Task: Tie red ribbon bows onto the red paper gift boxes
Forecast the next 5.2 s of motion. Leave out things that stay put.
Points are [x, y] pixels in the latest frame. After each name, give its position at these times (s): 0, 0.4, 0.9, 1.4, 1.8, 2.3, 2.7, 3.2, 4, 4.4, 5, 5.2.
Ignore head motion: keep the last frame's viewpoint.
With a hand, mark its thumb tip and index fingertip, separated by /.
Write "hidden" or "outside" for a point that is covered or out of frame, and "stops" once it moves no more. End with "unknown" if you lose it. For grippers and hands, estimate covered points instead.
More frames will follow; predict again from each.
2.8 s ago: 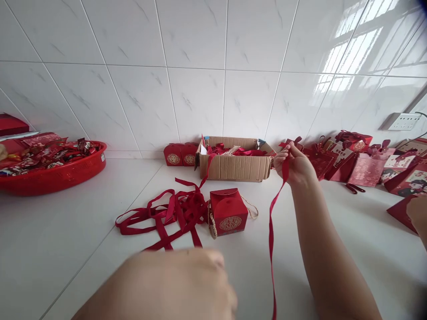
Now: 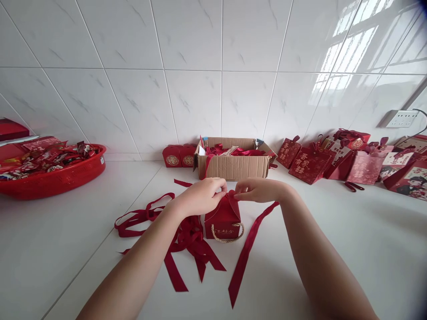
single red satin ribbon: [265, 212] [254, 212] [246, 209] [242, 193] [236, 202] [237, 204] [237, 205] [237, 205] [234, 205] [230, 202] [213, 193] [212, 194]
left hand: [226, 192]/[224, 199] [222, 181]/[223, 189] [223, 206]/[210, 206] [213, 204]/[199, 206] [208, 202]/[201, 206] [207, 200]/[202, 205] [209, 202]/[202, 209] [213, 194]/[202, 207] [208, 191]/[204, 195] [191, 164]/[192, 167] [149, 151]/[148, 152] [177, 155]/[172, 162]
right hand: [234, 198]/[240, 200] [231, 188]/[223, 189] [250, 158]/[246, 164] [298, 136]/[292, 147] [226, 171]/[229, 179] [221, 193]/[225, 198] [219, 193]/[222, 198] [217, 194]/[219, 199] [216, 193]/[218, 198] [217, 191]/[220, 198] [229, 192]/[228, 194] [238, 199]/[240, 199]

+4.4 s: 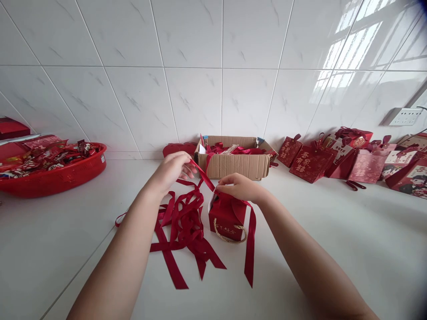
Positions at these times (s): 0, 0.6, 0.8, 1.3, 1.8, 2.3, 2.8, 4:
red paper gift box with rope handles: [228, 216] [228, 216] [228, 216] [227, 216] [223, 215] [220, 215] stops
single red satin ribbon: [230, 200] [213, 191] [212, 192] [227, 200] [225, 203] [222, 201] [221, 198] [219, 194]
left hand: [191, 162]/[192, 165] [149, 149]/[148, 150] [177, 153]/[172, 160] [217, 192]/[211, 192] [214, 206]/[202, 204] [209, 205]/[200, 203] [209, 200]/[192, 201] [192, 153]/[194, 165]
right hand: [217, 189]/[220, 196] [229, 190]/[228, 192] [238, 197]/[240, 197] [238, 204]/[244, 200] [229, 209]/[238, 200] [231, 204]/[236, 200] [232, 204]/[244, 202] [245, 157]/[236, 166]

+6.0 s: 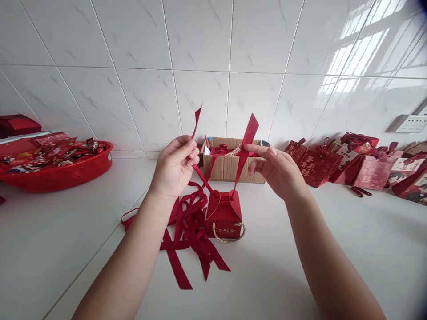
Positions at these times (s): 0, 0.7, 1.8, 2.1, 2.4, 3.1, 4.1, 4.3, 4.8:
left hand: [198, 144]/[192, 142] [195, 143]/[187, 143] [189, 137]/[178, 142] [187, 137]/[182, 141] [189, 139]/[184, 144] [198, 144]/[196, 143] [193, 140]/[191, 142] [193, 140]/[190, 141] [192, 139]/[188, 140]
right hand: [267, 147]/[247, 149] [267, 148]/[245, 149] [268, 147]/[248, 149] [268, 147]/[250, 149] [268, 147]/[250, 147] [280, 143]/[261, 143] [277, 145]/[260, 140] stops

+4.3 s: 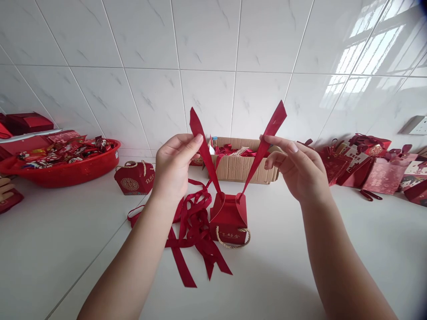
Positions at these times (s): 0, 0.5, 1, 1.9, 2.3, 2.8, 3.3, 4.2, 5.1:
single red satin ribbon: [230, 197] [228, 198] [228, 199] [236, 169] [236, 170] [232, 178] [228, 181] [230, 172] [228, 200]
left hand: [201, 138]/[198, 139] [200, 138]/[196, 138] [201, 138]/[198, 138] [237, 169]/[228, 161] [238, 169]/[237, 168] [232, 176]/[233, 165] [229, 168]/[229, 168] [230, 161]/[231, 165] [201, 189]/[203, 187]
right hand: [288, 143]/[268, 139] [285, 144]/[266, 142] [284, 145]/[265, 143] [244, 171]/[243, 150] [239, 179]/[234, 160] [243, 173]/[233, 172] [244, 178]/[230, 181] [249, 178]/[233, 176] [280, 200]/[278, 208]

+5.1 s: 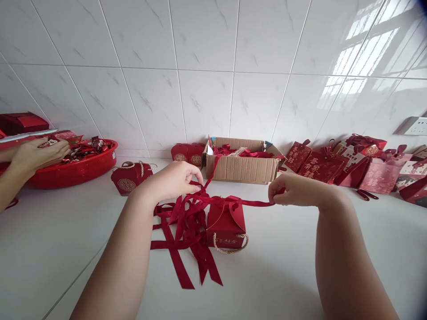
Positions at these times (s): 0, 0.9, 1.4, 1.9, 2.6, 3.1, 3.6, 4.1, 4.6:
red paper gift box with rope handles: [226, 224] [227, 224] [228, 220] [229, 220] [229, 209] stops
left hand: [200, 190]/[202, 188] [172, 199]/[181, 197] [169, 210]/[179, 209] [212, 213]/[205, 200] [221, 215]/[218, 195] [221, 216]/[217, 200] [224, 213]/[214, 198] [224, 206]/[214, 195] [224, 207]/[208, 198]
right hand: [278, 201]/[277, 208] [287, 210]/[287, 213] [289, 210]/[291, 211] [263, 209]/[251, 187] [239, 215]/[231, 197] [238, 214]/[232, 200] [234, 204]/[232, 187] [239, 199]/[242, 192] [237, 200]/[252, 201]

